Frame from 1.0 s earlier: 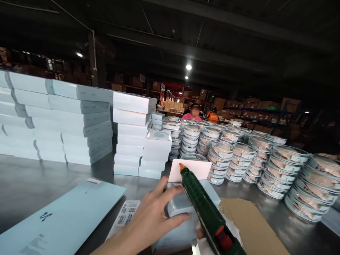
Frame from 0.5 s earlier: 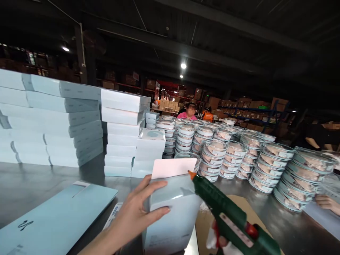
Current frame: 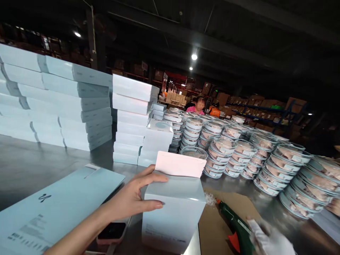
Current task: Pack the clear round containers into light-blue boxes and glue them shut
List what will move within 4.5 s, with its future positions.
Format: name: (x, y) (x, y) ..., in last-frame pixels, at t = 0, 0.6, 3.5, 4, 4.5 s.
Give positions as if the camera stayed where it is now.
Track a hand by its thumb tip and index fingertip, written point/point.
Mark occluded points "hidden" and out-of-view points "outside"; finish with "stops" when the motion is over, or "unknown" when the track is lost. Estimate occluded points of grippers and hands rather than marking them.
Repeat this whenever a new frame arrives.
green hot glue gun: hidden (238, 225) (238, 225) (231, 222) (233, 224)
clear round container: (193, 154) (193, 154) hidden (180, 191) hidden
left hand: (162, 203)/(168, 182) (161, 196)/(166, 188) (162, 213)/(172, 188) (162, 210)/(163, 181) (167, 195)/(168, 195)

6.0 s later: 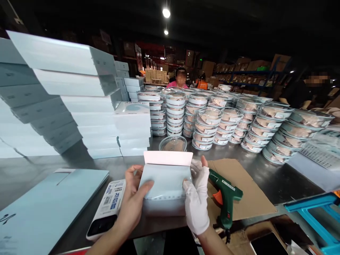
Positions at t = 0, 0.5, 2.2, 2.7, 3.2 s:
light-blue cardboard box: (166, 186) (164, 185) (172, 188) (172, 195) (165, 186)
left hand: (152, 177)/(141, 170) (142, 168)/(145, 172) (170, 197)/(173, 179) (165, 196)/(167, 179) (151, 194)/(157, 176)
right hand: (188, 177)/(202, 158) (187, 174)/(190, 166) unknown

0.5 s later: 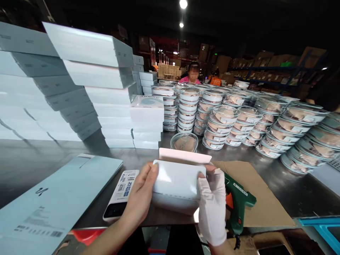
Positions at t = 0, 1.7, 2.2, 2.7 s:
light-blue cardboard box: (178, 183) (186, 186) (186, 193) (178, 183)
left hand: (157, 163)/(159, 167) (183, 195)/(187, 177) (178, 193)/(181, 177) (163, 189)/(170, 172)

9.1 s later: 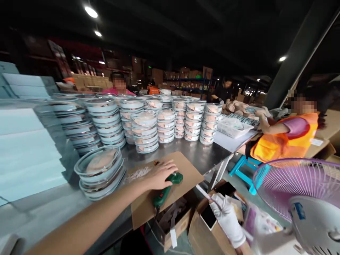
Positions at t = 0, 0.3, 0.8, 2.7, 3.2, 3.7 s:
green hot glue gun: (167, 183) (166, 176) hidden (154, 165) stops
long translucent glue stick: (223, 210) (219, 183) (204, 173) (180, 166) hidden hidden
left hand: (173, 182)/(179, 173) (180, 181)/(183, 175) unknown
right hand: (209, 201)/(206, 198) (200, 178)/(197, 180) (189, 173)/(191, 174) (180, 166)/(182, 166) unknown

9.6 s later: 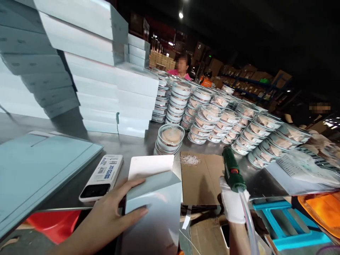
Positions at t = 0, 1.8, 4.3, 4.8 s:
clear round container: (172, 135) (172, 135) hidden (200, 145)
long translucent glue stick: hidden (259, 197) (240, 176) (240, 176)
light-blue cardboard box: (153, 209) (154, 207) (170, 168) (169, 178)
left hand: (142, 203)/(145, 181) (127, 231)/(142, 195) (156, 153)/(166, 156) (148, 191)/(160, 161)

